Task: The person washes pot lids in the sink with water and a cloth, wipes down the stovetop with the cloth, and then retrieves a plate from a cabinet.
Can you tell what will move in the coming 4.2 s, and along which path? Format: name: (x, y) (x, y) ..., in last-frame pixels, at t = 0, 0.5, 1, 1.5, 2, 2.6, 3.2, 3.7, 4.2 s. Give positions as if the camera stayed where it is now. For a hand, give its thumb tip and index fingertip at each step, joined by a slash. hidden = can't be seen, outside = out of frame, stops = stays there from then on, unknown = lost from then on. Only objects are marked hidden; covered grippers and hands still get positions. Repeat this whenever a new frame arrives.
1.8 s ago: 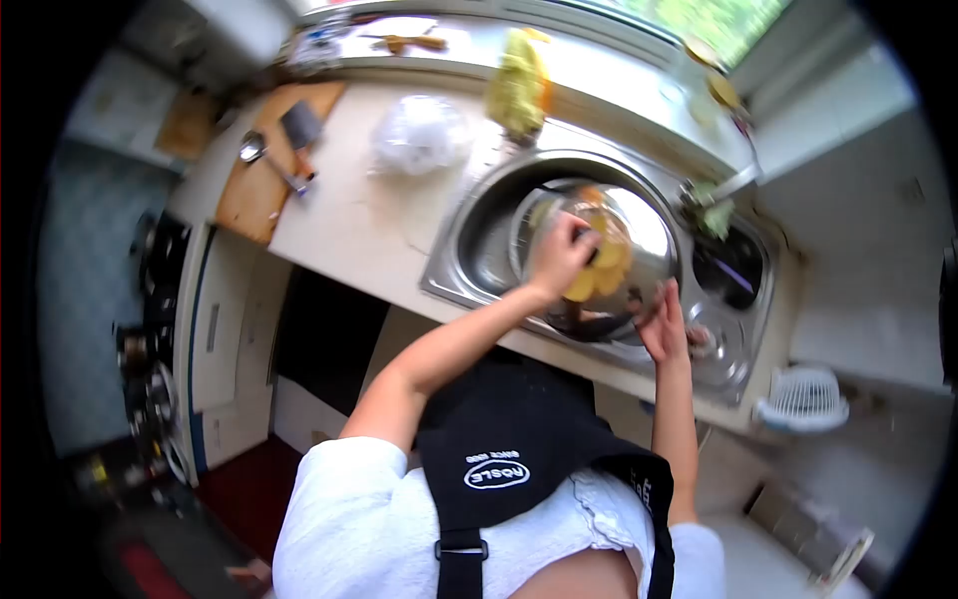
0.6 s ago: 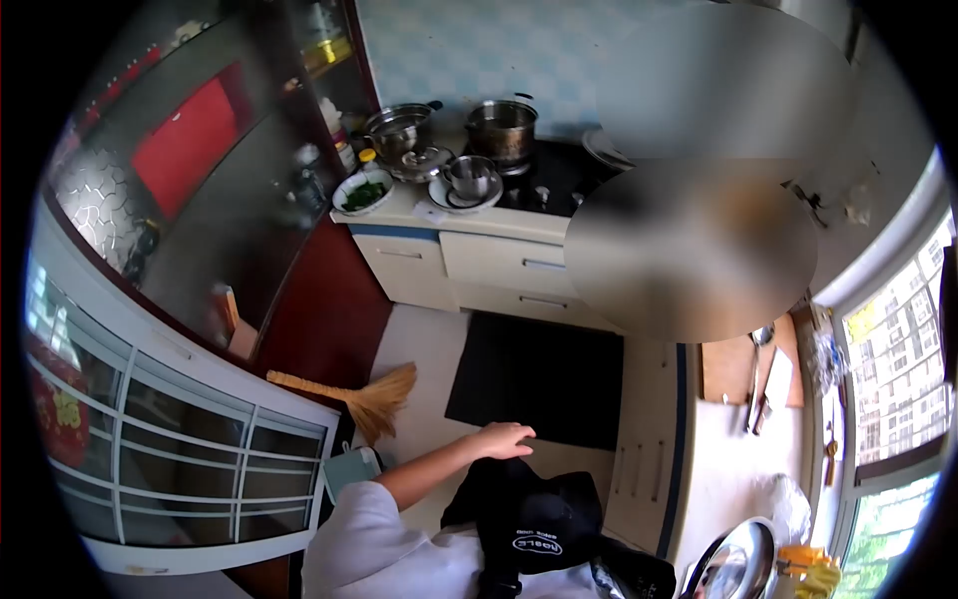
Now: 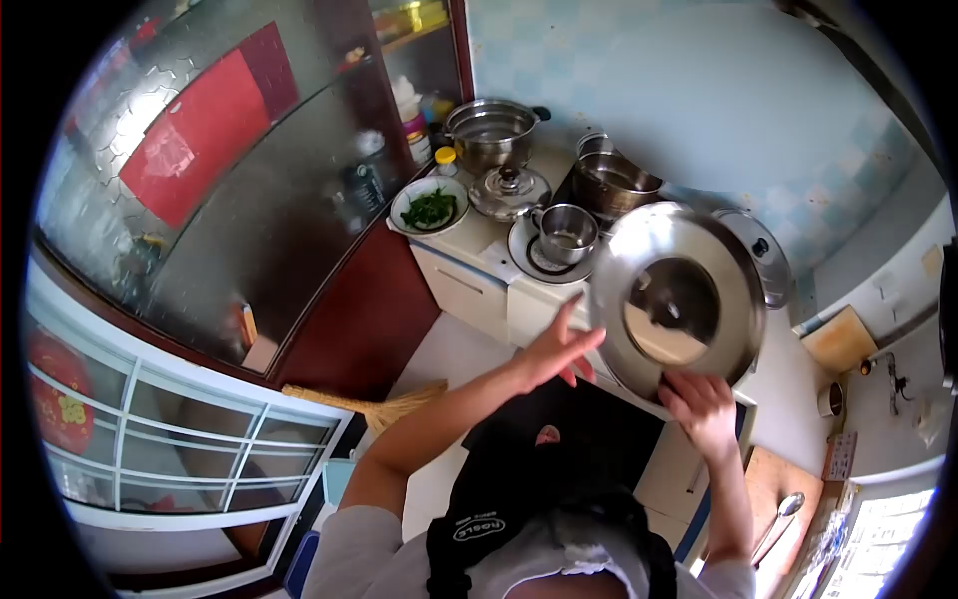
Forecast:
large steel lid with glass center: (677, 302) (505, 129) (493, 127) stops
white plate of leafy greens: (430, 207) (430, 207) (430, 207) (430, 207) (430, 207) (409, 221) (544, 257) (771, 443) (801, 425)
left hand: (601, 329)/(579, 298) (470, 142)/(477, 146) (466, 122)/(471, 131) (455, 121)/(449, 127) (425, 230)/(430, 247) (397, 251)/(404, 250) (494, 288)/(500, 286) (743, 428)/(739, 438) (782, 429)/(779, 433)
right hand: (673, 398)/(670, 390) (600, 247)/(601, 226) (581, 264)/(584, 260) (542, 262)/(547, 257) (533, 291)/(538, 286) (548, 322)/(557, 317) (624, 462)/(634, 457) (612, 565)/(620, 569) (692, 571)/(694, 574)

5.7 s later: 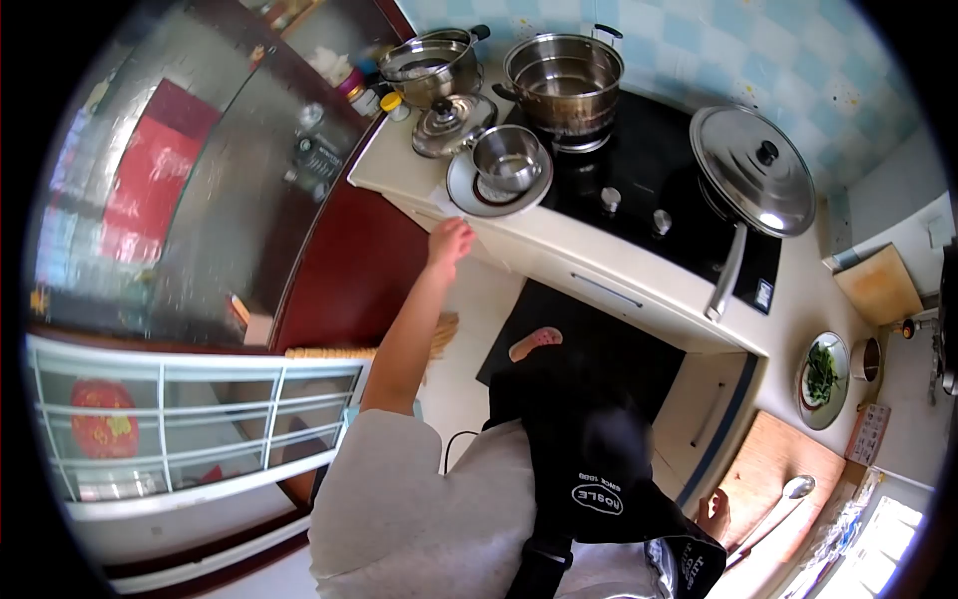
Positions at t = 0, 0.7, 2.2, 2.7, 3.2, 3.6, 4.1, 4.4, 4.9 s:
domed steel lid with black knob: (454, 124) (451, 120) (528, 144) (558, 545) outside outside outside outside outside
left hand: (466, 224)/(464, 219) (436, 102)/(436, 96) (498, 122)/(517, 126) (572, 535)/(570, 537) outside outside outside outside outside
right hand: (704, 501)/(717, 490) (589, 437)/(611, 425) (568, 375)/(590, 367) (506, 589)/(513, 585) outside outside outside outside outside

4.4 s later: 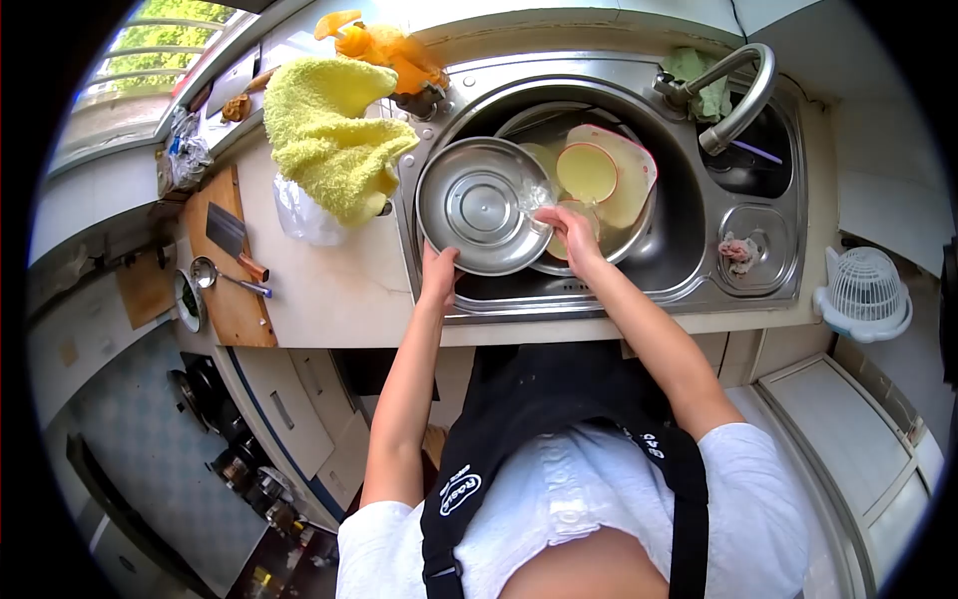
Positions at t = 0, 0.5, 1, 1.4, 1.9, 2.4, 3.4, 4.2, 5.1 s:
domed steel lid with black knob: (485, 207) (516, 185) (525, 227) (486, 240) (472, 223) (523, 198) (516, 262) (528, 260) (496, 251)
small pinkish dishcloth: (737, 253) (737, 253) (737, 253) (737, 253) (737, 253) (737, 253) (550, 216) (585, 188) (562, 189)
left hand: (458, 248)/(448, 229) (463, 210)/(470, 203) (472, 237)/(478, 214) (416, 237)/(443, 227) (422, 216)/(452, 226) (462, 187)/(487, 193) (483, 247)/(475, 273) (446, 271)/(443, 297) (392, 266)/(419, 288)
right hand: (561, 212)/(546, 212) (592, 214)/(594, 198) (593, 203)/(586, 204) (568, 240)/(556, 244) (556, 202)/(529, 203) (664, 243)/(659, 232) (522, 200)/(532, 203) (569, 156)/(568, 181) (552, 156)/(553, 183)

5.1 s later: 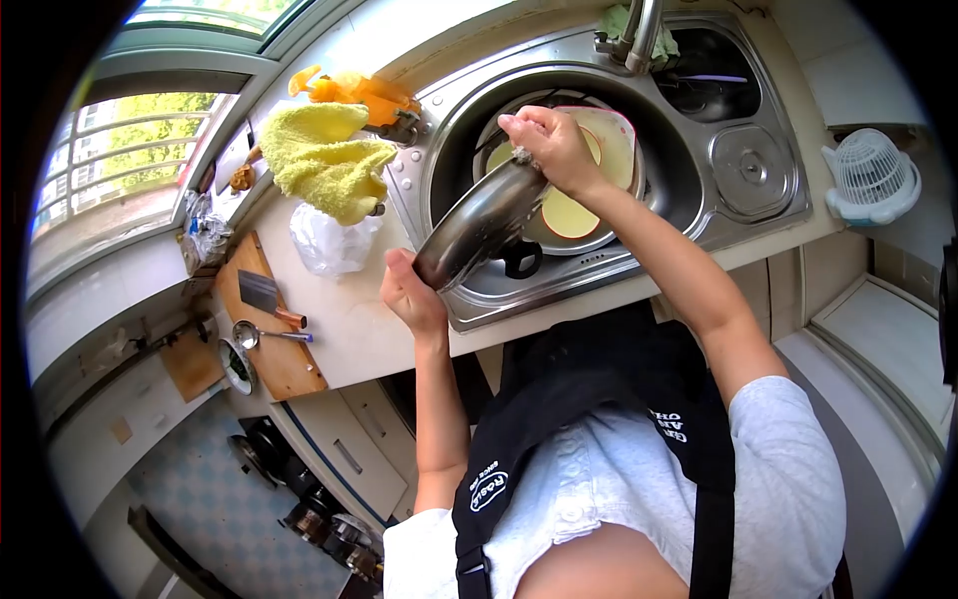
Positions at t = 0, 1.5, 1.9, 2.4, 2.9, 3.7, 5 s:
domed steel lid with black knob: (481, 225) (488, 216) (530, 248) (520, 206) (461, 189) (517, 200) (509, 182)
small pinkish dishcloth: (522, 154) (538, 136) hidden hidden hidden hidden (559, 268)
left hand: (391, 256)/(424, 276) (382, 266)/(420, 285) (495, 239)/(472, 242) (444, 233)/(471, 242) (369, 229)/(400, 204) (456, 209)/(486, 217) (393, 202)/(427, 175)
right hand: (499, 128)/(512, 152) (516, 100)/(523, 129) (454, 208)/(484, 202) (545, 97)/(533, 105) (535, 262)/(514, 236) (502, 84)/(491, 64) (563, 280)/(561, 232)

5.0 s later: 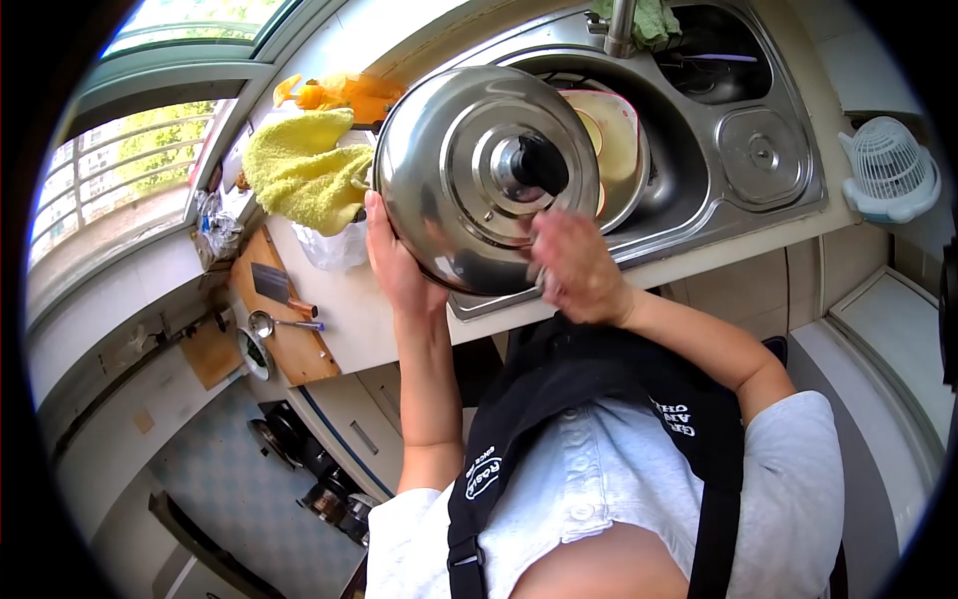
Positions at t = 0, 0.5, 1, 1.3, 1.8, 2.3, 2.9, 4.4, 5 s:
domed steel lid with black knob: (486, 180) (490, 181) (499, 180) (523, 169) (546, 214) (524, 200) (506, 206) (528, 228) (491, 219)
small pinkish dishcloth: (539, 267) (439, 208) (604, 211) (628, 186) (565, 138) (457, 232) (498, 266) (532, 153) (503, 195)
left hand: (371, 208)/(403, 179) (389, 205)/(419, 171) (386, 203)/(421, 179) (418, 189)/(467, 179) (496, 264)/(486, 221) (453, 235)/(472, 220) (436, 240)/(459, 227) (472, 251)/(477, 240) (436, 235)/(431, 217)
right hand: (545, 278)/(536, 232) (445, 221)/(431, 149) (606, 128)/(587, 112) (615, 119)/(599, 127) (550, 129)/(537, 118) (485, 241)/(472, 233) (511, 269)/(502, 261) (567, 176)/(556, 176) (535, 204)/(500, 194)

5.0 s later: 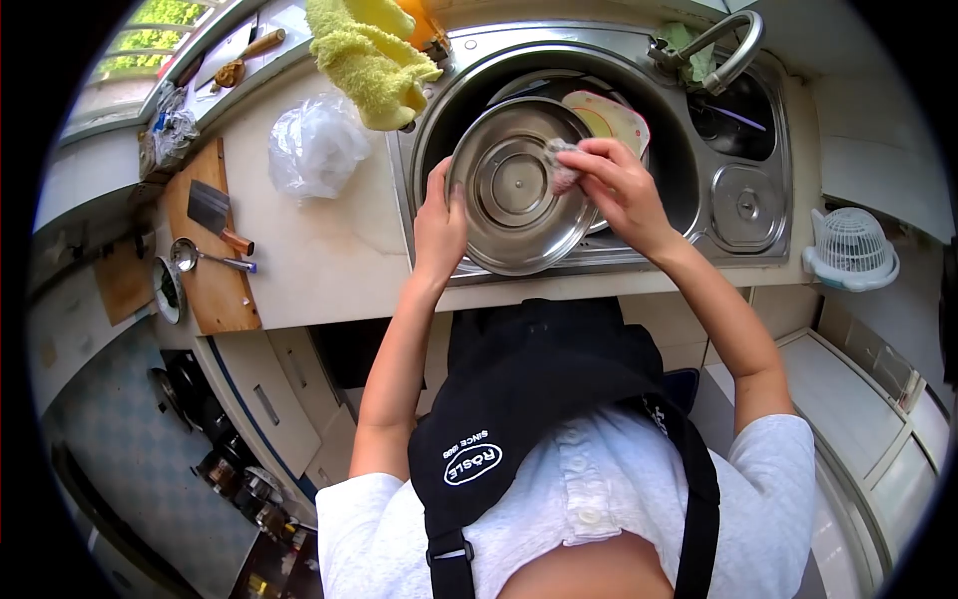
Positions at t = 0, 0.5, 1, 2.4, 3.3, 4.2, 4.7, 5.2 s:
domed steel lid with black knob: (522, 186) (516, 176) (546, 186) (579, 218) (590, 155) (619, 144) (584, 123) (604, 132)
small pinkish dishcloth: (561, 165) (584, 135) (607, 119) (650, 171) hidden (743, 179) stops
left hand: (458, 184)/(454, 163) (439, 192)/(435, 165) (468, 159)/(471, 142) (535, 159)/(538, 165) (523, 142)/(529, 140) (557, 126)/(561, 133) (523, 112)/(525, 110) (546, 193)/(533, 157)
right hand: (586, 185)/(564, 163) (589, 127)/(588, 116) (603, 129)/(607, 121) (635, 161)/(637, 158) (634, 30)/(631, 30) (643, 95)/(624, 94) (663, 102)/(637, 105) (672, 115)/(663, 114)

